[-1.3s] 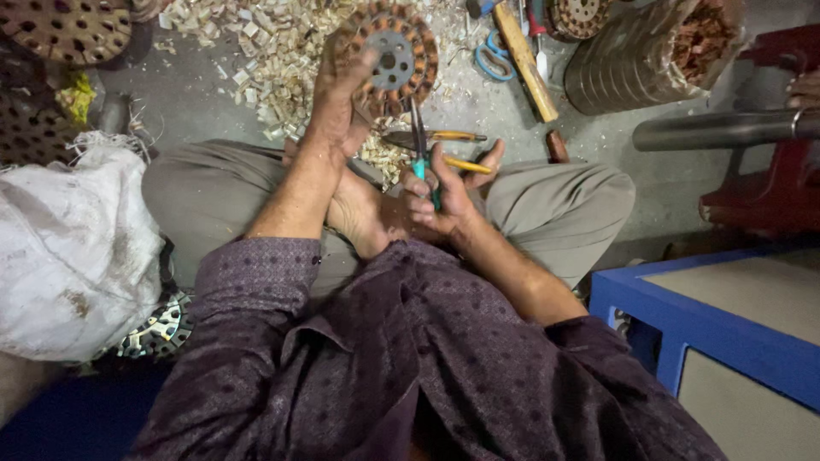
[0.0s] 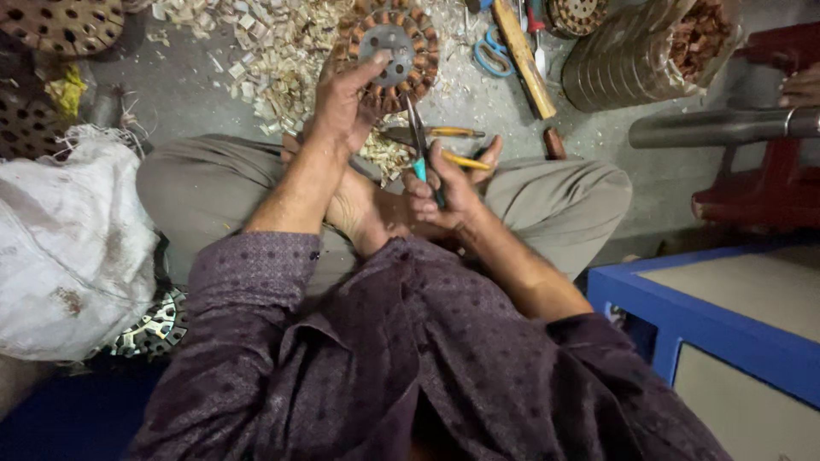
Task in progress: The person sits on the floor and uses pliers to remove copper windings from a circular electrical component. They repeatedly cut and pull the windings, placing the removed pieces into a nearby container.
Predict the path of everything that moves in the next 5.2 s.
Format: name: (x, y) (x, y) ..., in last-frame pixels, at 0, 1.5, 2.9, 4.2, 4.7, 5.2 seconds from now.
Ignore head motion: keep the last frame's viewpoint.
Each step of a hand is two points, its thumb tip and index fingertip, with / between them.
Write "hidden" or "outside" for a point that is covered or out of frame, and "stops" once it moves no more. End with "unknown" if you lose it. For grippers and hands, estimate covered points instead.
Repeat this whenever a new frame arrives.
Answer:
left hand: (382, 67)/(352, 40) (376, 61)/(365, 39) (383, 67)/(356, 52) (391, 71)/(370, 39) (378, 57)/(372, 34) (379, 69)/(363, 38)
right hand: (443, 144)/(438, 185) (445, 145)/(439, 184) (442, 152)/(436, 187) (425, 158)/(423, 193) (426, 161)/(414, 178) (452, 148)/(429, 178)

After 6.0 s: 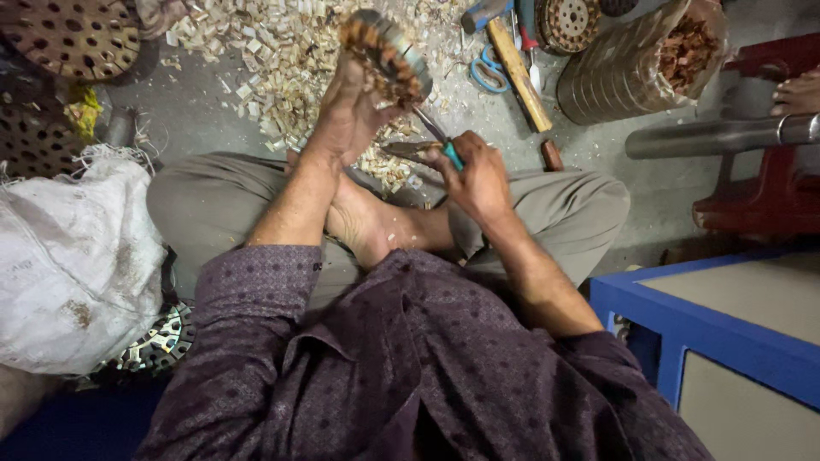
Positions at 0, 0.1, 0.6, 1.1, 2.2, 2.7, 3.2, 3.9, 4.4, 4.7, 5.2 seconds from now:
round stator with copper windings: (386, 58) (382, 64) (364, 62) (374, 70) (364, 72) (366, 75) (368, 68) (368, 72) (396, 94) (393, 71) (398, 75)
teal-handled pliers: (446, 143) (449, 134) (446, 133) (438, 136) (433, 131) (430, 143) (428, 138) (433, 135) (439, 194) (494, 128) (697, 100)
copper winding piece: hidden hidden hidden hidden hidden hidden hidden hidden (427, 143) (501, 69) (686, 67)
left hand: (354, 78)/(375, 36) (335, 63)/(374, 34) (300, 45)/(365, 27) (326, 49)/(367, 27) (361, 58)/(363, 37) (370, 80)/(347, 31) (369, 74)/(340, 27) (376, 86)/(343, 26) (359, 104)/(416, 26) (353, 58)/(389, 30) (374, 57)/(392, 44)
right hand: (430, 156)/(443, 151) (436, 150)/(456, 145) (442, 155)/(450, 137) (434, 157)/(448, 145) (422, 148)/(438, 131) (416, 163)/(437, 165) (418, 157)/(430, 143) (421, 150)/(438, 133) (457, 168)/(431, 195) (519, 138)/(479, 150) (687, 128)/(703, 124)

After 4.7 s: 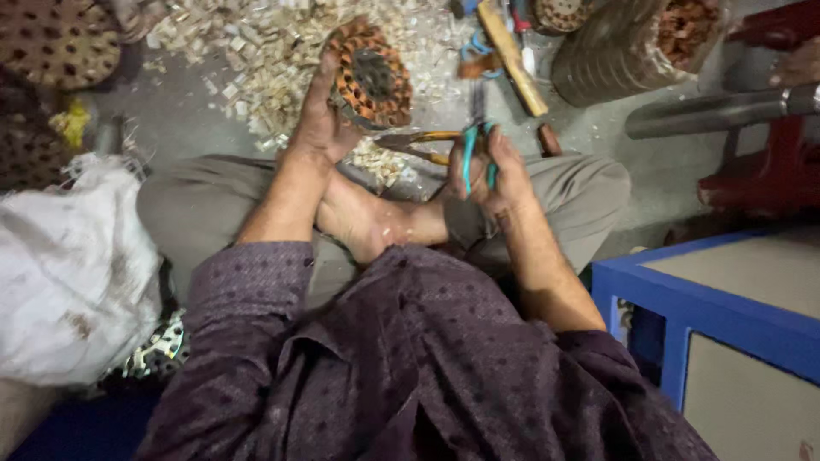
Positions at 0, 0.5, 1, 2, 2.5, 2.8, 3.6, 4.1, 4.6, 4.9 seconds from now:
round stator with copper windings: (370, 76) (378, 79) (363, 68) (344, 77) (343, 76) (343, 76) (348, 75) (344, 67) (364, 76) (378, 79)
teal-handled pliers: (478, 125) (686, 82) (701, 85) (433, 119) (423, 120) (421, 121) (413, 149) (407, 126) (417, 145) (414, 153)
copper winding piece: (479, 65) (672, 49) hidden hidden hidden hidden hidden hidden hidden hidden
left hand: (327, 67)/(364, 35) (350, 63)/(370, 49) (325, 52)/(374, 44) (298, 51)/(355, 54) (299, 55)/(350, 56) (301, 55)/(352, 56) (339, 69)/(347, 48) (365, 79)/(317, 33) (370, 102)/(364, 50) (366, 108)/(380, 52)
right hand: (504, 134)/(465, 148) (678, 111)/(693, 105) (683, 112)/(699, 108) (448, 146)/(445, 117) (431, 148)/(435, 126) (432, 150)/(434, 128) (407, 165)/(418, 157) (401, 145)/(418, 143) (424, 149)/(420, 172) (435, 159)/(432, 183)

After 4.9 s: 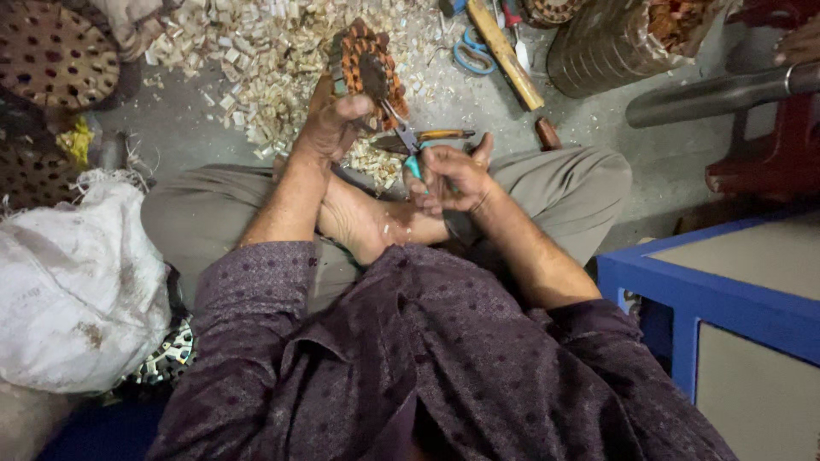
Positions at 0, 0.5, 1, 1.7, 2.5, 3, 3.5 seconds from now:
round stator with copper windings: (370, 76) (365, 82) (339, 65) (330, 71) (319, 72) (317, 71) (312, 65)
teal-handled pliers: (411, 149) (448, 158) (699, 31) (486, 110) (396, 122) (395, 127) (391, 129)
copper winding piece: hidden (428, 121) (660, 25) hidden hidden hidden hidden
left hand: (359, 105)/(372, 49) (324, 72)/(369, 34) (287, 37)/(342, 28) (284, 44)/(332, 48) (296, 51)/(329, 47) (290, 50)/(320, 42) (308, 58)/(319, 40)
right hand: (432, 154)/(431, 179) (468, 166)/(448, 185) (702, 49)/(720, 38) (502, 139)/(503, 109) (407, 146)/(409, 131) (401, 158)/(409, 138) (393, 155)/(408, 143)

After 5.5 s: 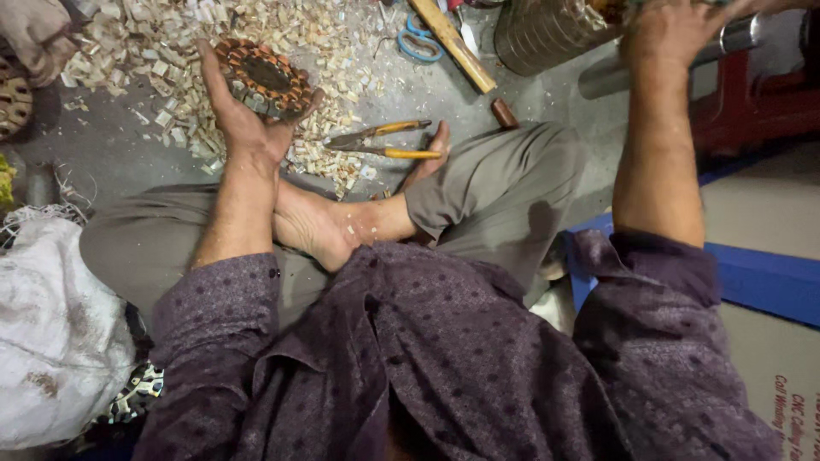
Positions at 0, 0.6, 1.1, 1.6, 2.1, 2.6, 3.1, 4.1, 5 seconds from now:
round stator with copper windings: (263, 81) (257, 77) (249, 77) (250, 75) (252, 81) (260, 77) (286, 82) (259, 74) (246, 79)
teal-handled pliers: hidden (455, 97) (345, 122) (338, 129) (334, 137) (340, 134) (372, 155) hidden (342, 120)
copper winding piece: hidden hidden hidden hidden hidden (308, 101) (353, 106) hidden hidden
left hand: (200, 50)/(252, 34) (222, 66)/(262, 48) (240, 72)/(259, 55) (252, 76)/(262, 65) (252, 78)/(261, 56) (279, 87)/(279, 59) (260, 89)/(286, 55) (203, 56)/(247, 32) (228, 70)/(250, 57)

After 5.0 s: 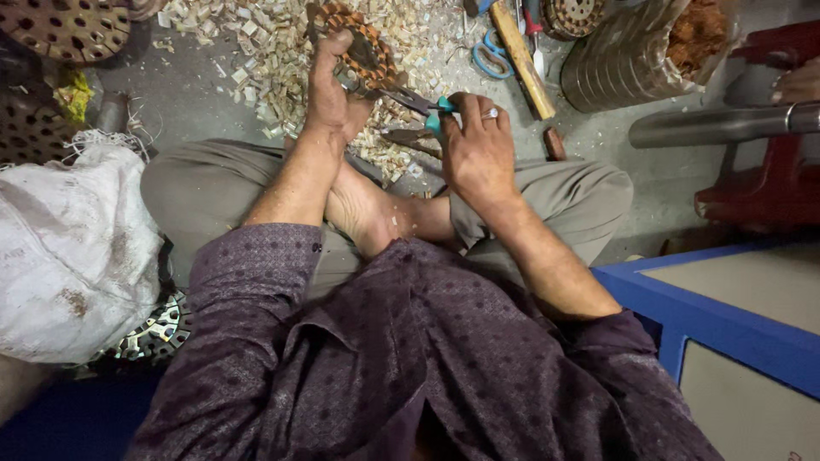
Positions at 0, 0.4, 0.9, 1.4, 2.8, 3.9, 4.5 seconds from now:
teal-handled pliers: (432, 109) (428, 112) (416, 121) (416, 111) (669, 92) (624, 93) (434, 103)
left hand: (343, 38)/(363, 30) (342, 37)/(367, 35) (338, 39)/(355, 30) (342, 35)/(357, 28) (336, 31)/(361, 14) (342, 26)/(366, 22) (359, 45)/(369, 33)
right hand: (445, 137)/(446, 116) (440, 136)/(441, 118) (418, 150)/(427, 136) (425, 142)/(428, 124) (645, 105)/(662, 106) (629, 131)/(636, 107) (454, 131)/(448, 111)

